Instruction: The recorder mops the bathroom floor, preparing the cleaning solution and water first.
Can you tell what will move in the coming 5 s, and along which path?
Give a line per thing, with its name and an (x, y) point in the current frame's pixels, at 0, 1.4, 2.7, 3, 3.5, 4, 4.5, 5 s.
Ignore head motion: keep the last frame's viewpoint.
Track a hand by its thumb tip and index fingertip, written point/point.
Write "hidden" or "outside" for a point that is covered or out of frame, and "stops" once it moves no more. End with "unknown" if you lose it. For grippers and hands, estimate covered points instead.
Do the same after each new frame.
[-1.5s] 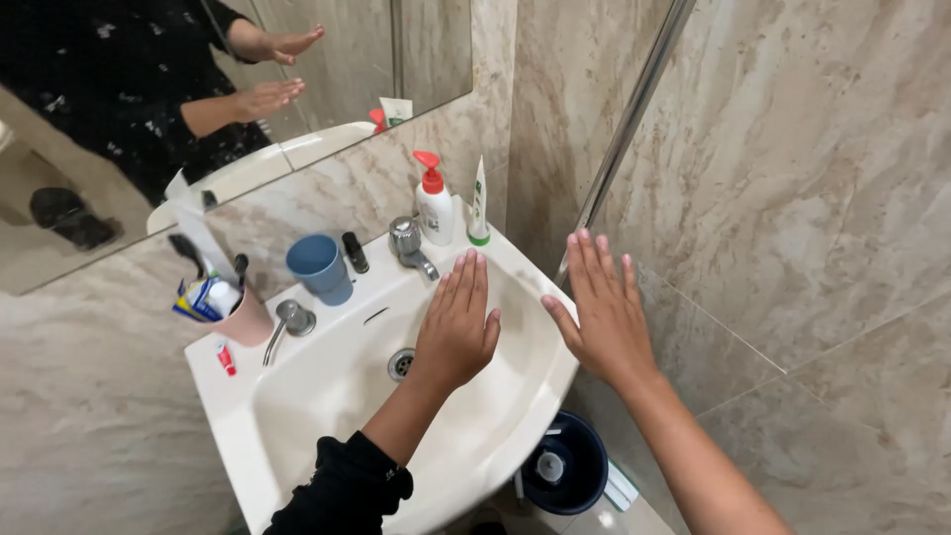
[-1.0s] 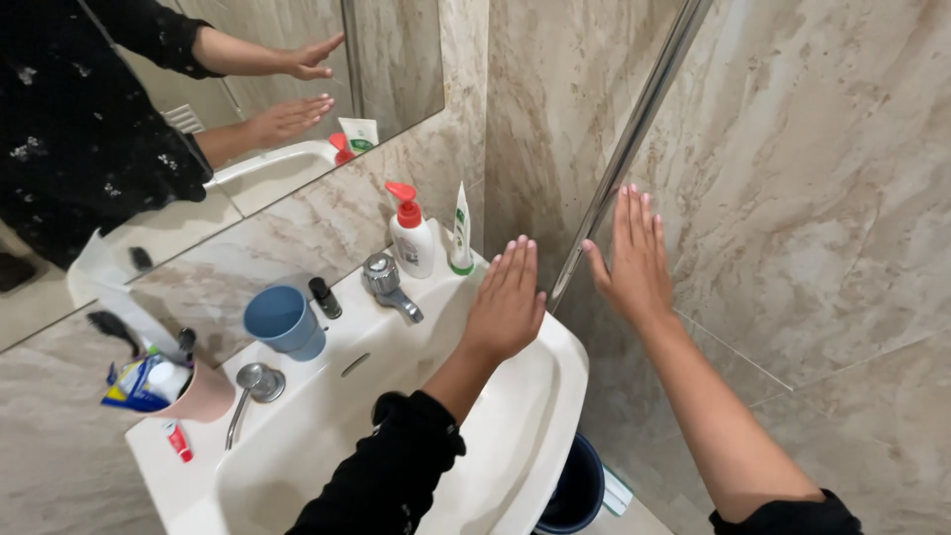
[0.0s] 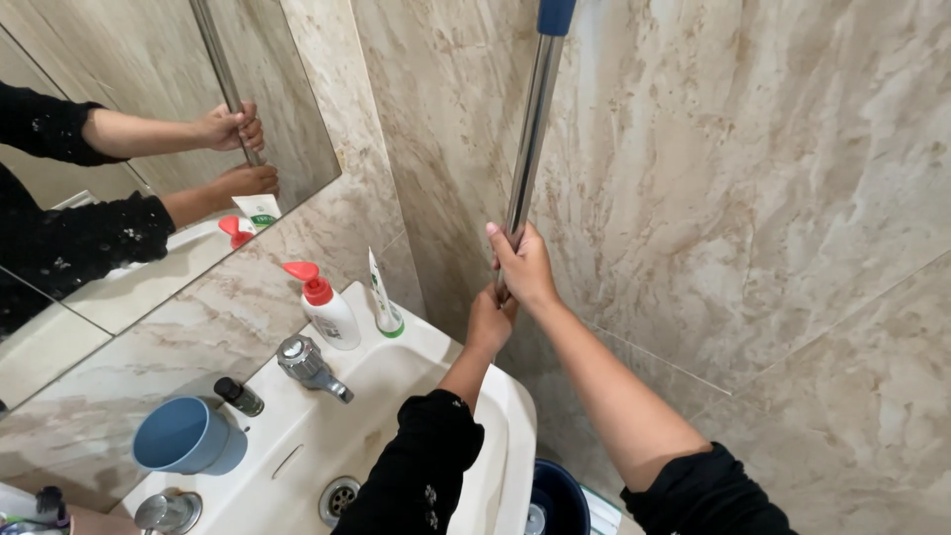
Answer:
spin mop with steel handle and blue head: (523, 193) outside outside outside outside outside outside outside
left hand: (517, 295)/(509, 300) (786, 508)/(769, 506) outside outside outside outside outside outside
right hand: (491, 226)/(499, 239) outside outside outside outside outside unknown

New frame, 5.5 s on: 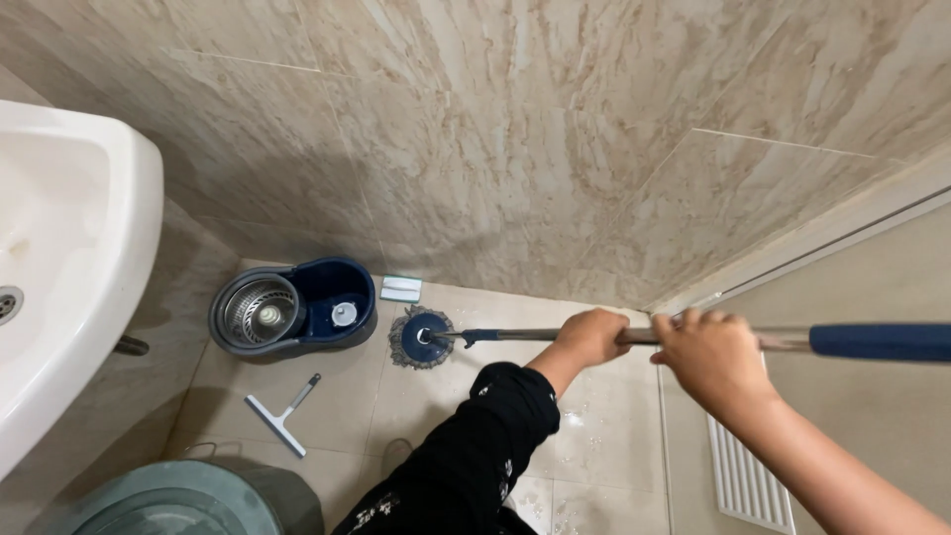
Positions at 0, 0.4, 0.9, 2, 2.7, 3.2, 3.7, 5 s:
spin mop with steel handle and blue head: (632, 336) (623, 351) (591, 391) (463, 492) (486, 520) outside outside (458, 500)
left hand: (633, 345)/(618, 336) (628, 363)/(622, 352) (532, 370)/(524, 364) (467, 483)/(447, 462) (500, 523)/(469, 497) outside outside/(643, 531) (472, 508)/(440, 481)
right hand: (654, 361)/(677, 327) (647, 350)/(628, 328) (655, 427)/(630, 394) outside/(495, 518) outside outside outside outside

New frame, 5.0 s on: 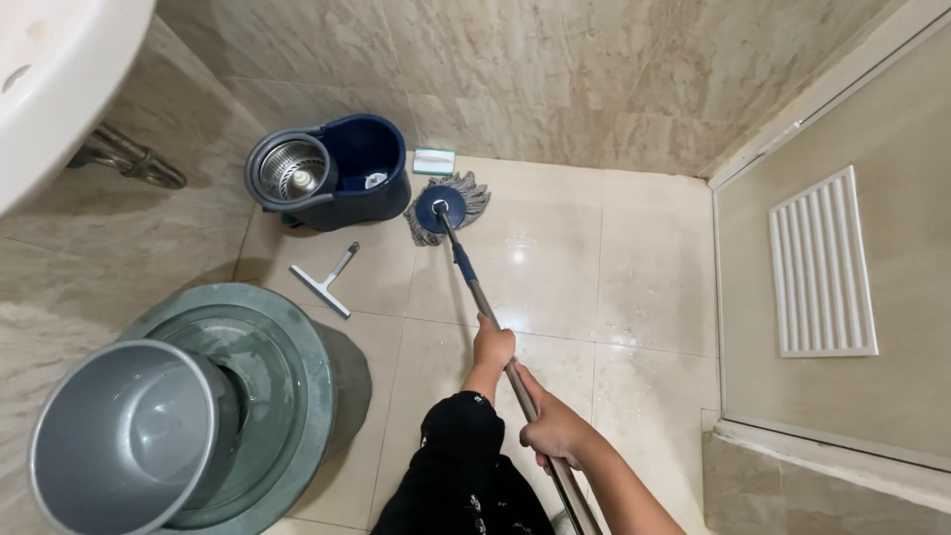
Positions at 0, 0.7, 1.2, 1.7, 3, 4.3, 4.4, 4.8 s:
spin mop with steel handle and blue head: (486, 309) (632, 348) (750, 376) (716, 409) (641, 329) (574, 243) (592, 244) (718, 289)
left hand: (504, 331)/(474, 311) (640, 375)/(605, 340) (766, 413)/(721, 375) (732, 461)/(692, 416) (667, 371)/(624, 344) (598, 272)/(557, 258) (618, 279)/(575, 260) (740, 333)/(691, 300)
right hand: (527, 442)/(520, 363) (685, 513)/(681, 428) outside/(818, 483) outside (707, 475)/(697, 416) (639, 328)/(634, 299) (661, 337)/(658, 308) (798, 412)/(796, 379)

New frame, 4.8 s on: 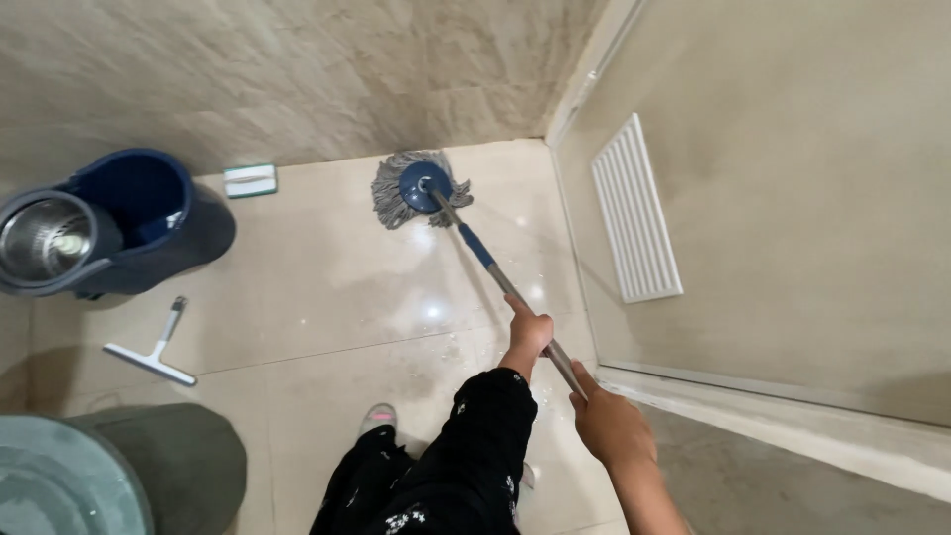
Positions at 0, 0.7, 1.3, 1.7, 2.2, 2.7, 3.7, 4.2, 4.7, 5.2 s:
spin mop with steel handle and blue head: (507, 288) (587, 305) (394, 310) (363, 312) (480, 331) (625, 346) (364, 333) (369, 348) (508, 322) (658, 339)
left hand: (543, 319)/(500, 297) (625, 344)/(578, 316) (435, 324)/(394, 318) (401, 327)/(361, 320) (523, 352)/(473, 337) (670, 381)/(613, 349) (401, 328)/(361, 334) (349, 336)/(313, 348) (493, 305)/(447, 322) (632, 315)/(628, 332)
right hand: (577, 396)/(577, 361) (663, 440)/(663, 397) (465, 396)/(453, 356) (420, 391)/(418, 357) (575, 435)/(566, 394) (740, 491)/(733, 442) (438, 384)/(415, 351) (382, 396)/(357, 361) (579, 359)/(533, 324) (793, 379)/(720, 350)

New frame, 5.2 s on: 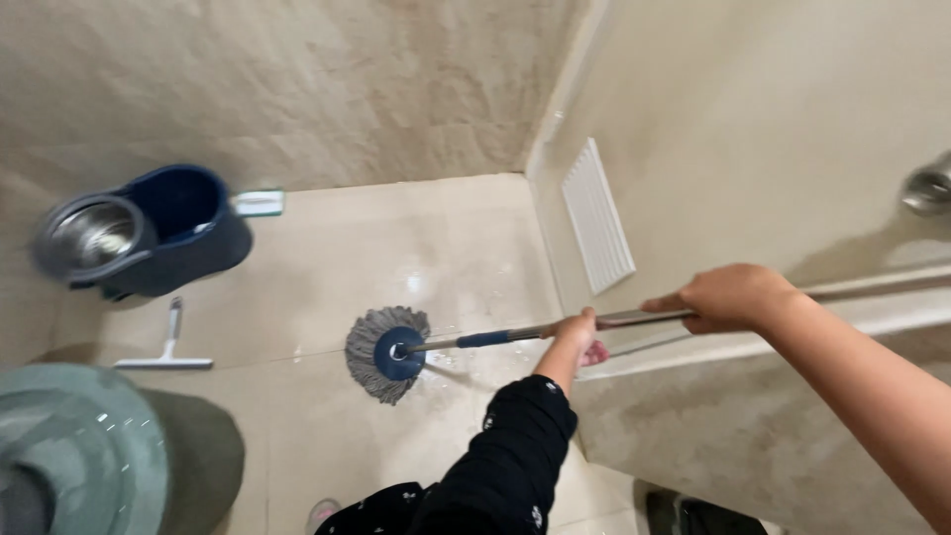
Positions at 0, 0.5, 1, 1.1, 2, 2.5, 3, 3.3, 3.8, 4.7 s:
spin mop with steel handle and blue head: (609, 321) (638, 330) (639, 314) (636, 315) (519, 322) stops
left hand: (591, 309)/(591, 328) (605, 316)/(558, 337) (604, 301)/(595, 324) (604, 300)/(596, 325) (444, 280)/(413, 231) outside outside unknown
right hand: (695, 324)/(643, 308) (734, 342)/(676, 322) (724, 325)/(675, 303) (718, 322)/(677, 299) (502, 292)/(487, 241) (71, 522)/(12, 463) outside outside unknown

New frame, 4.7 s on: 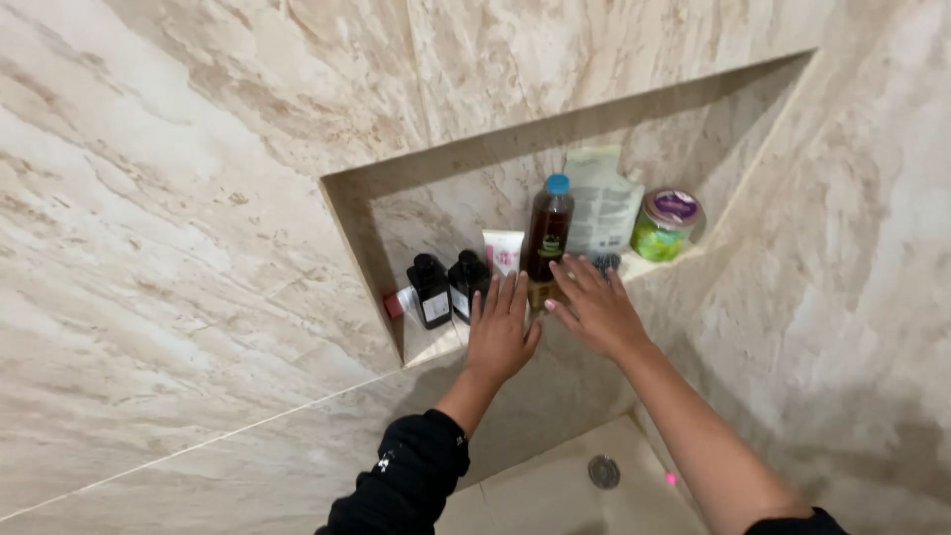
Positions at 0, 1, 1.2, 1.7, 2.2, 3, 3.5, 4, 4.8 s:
clear bottle of brown cleaning liquid: (548, 232) (530, 247) (543, 240) (612, 312) (786, 420) outside outside hidden hidden
blue bottle cap: (557, 184) (530, 203) (551, 193) (620, 246) (867, 355) outside hidden hidden hidden
left hand: (538, 322)/(521, 273) (518, 291)/(500, 250) (530, 286)/(504, 245) (636, 320)/(600, 274) (827, 447)/(804, 385) outside unknown
right hand: (551, 306)/(556, 264) (517, 244)/(535, 211) (531, 235)/(546, 204) (609, 308)/(604, 261) (833, 330)/(871, 377) outside unknown

